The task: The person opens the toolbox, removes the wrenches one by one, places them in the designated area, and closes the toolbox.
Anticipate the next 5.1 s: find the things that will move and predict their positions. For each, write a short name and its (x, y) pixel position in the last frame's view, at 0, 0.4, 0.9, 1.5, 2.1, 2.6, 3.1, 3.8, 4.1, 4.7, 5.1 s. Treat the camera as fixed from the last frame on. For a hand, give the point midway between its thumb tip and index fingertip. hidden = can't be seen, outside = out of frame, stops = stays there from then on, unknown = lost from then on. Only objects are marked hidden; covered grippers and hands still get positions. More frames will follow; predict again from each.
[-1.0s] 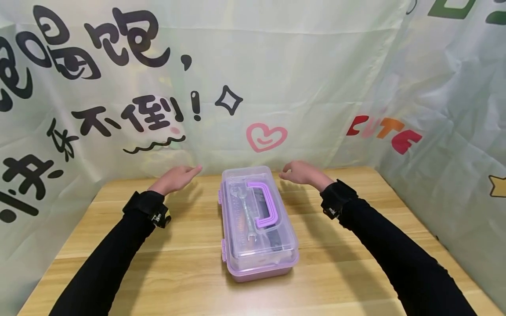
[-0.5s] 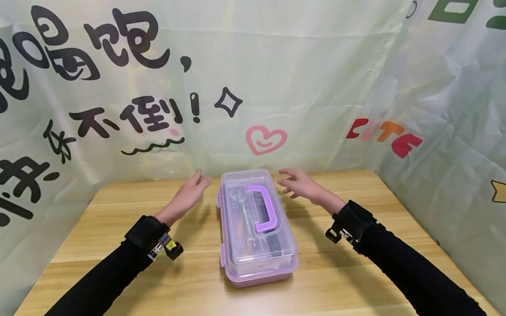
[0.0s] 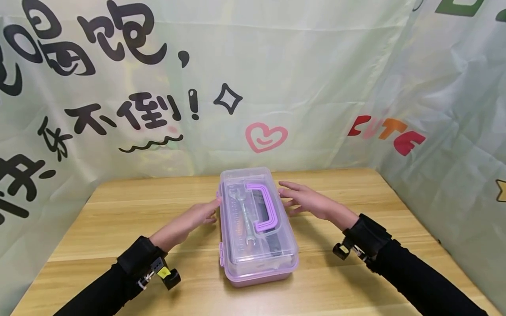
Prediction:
purple toolbox with clear lid: (258, 226) (258, 226) (250, 219) (247, 216) (247, 216) (247, 216) (247, 216) (247, 215) (248, 215) (249, 215) (262, 213)
left hand: (231, 202) (238, 215) (231, 208) (230, 204) (229, 204) (227, 205) (225, 210) (225, 210) (226, 210) (227, 208) (239, 206)
right hand: (289, 187) (286, 202) (279, 199) (280, 200) (279, 202) (279, 203) (281, 201) (285, 198) (290, 208) (285, 196) (290, 191)

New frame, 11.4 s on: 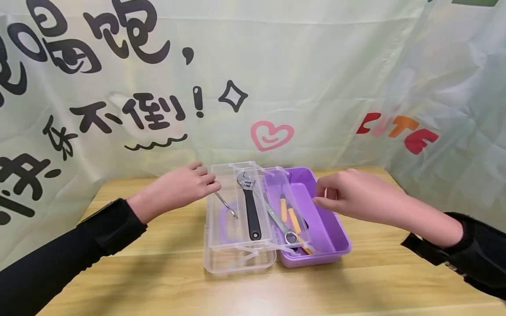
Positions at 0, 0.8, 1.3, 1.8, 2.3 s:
small silver open-end wrench: (222, 200) (233, 180) (235, 189) (242, 194) (244, 190)
left hand: (217, 183) (237, 188) (250, 195) (254, 199) (243, 192)
right hand: (327, 206) (265, 173) (255, 187) (264, 194) (268, 192)

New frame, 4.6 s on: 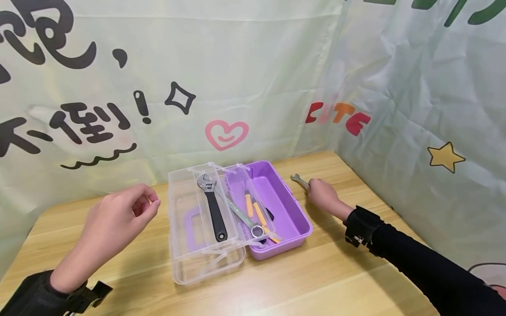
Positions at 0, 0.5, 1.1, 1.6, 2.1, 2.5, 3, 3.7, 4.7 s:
small silver open-end wrench: (306, 186) (303, 188) (297, 190) (296, 190) stops
black-handled adjustable wrench: (213, 207) (213, 207) (213, 207) (213, 207) (213, 207) (213, 207) (213, 207) (212, 206) (206, 197)
left hand: (163, 204) (163, 205) (170, 203) (170, 204) (171, 204) (181, 198) (205, 190) (216, 187) (204, 176)
right hand: (320, 191) (320, 197) (318, 199) (317, 198) (318, 199) (319, 200) (314, 178) (309, 180) (315, 180)

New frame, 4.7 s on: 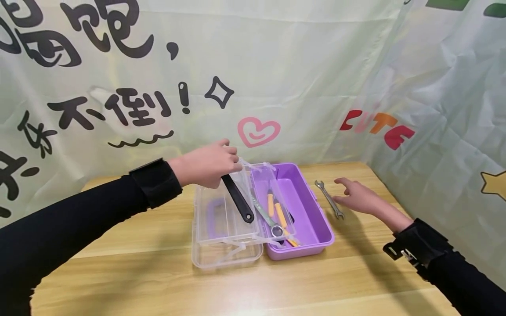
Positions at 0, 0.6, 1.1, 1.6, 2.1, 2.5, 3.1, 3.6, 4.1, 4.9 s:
black-handled adjustable wrench: (233, 190) (218, 177) (217, 174) (230, 176) (230, 183) (230, 185) (234, 194) (238, 197) (238, 198) (254, 182)
left hand: (233, 170) (209, 168) (206, 173) (216, 186) (222, 191) (224, 191) (230, 199) (231, 203) (232, 204) (234, 187)
right hand: (343, 189) (344, 183) (339, 155) (305, 138) (246, 174) (241, 185) (242, 194) (251, 201) (253, 204) (274, 185)

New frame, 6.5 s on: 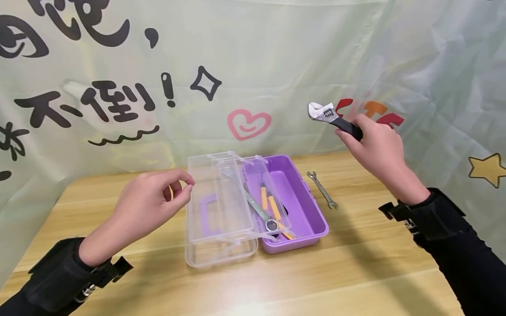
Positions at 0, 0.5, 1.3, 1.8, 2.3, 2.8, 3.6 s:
black-handled adjustable wrench: (339, 122) (342, 138) (337, 164) (336, 174) (333, 176) stops
right hand: (354, 133) (356, 149) (350, 174) (348, 184) (345, 187) stops

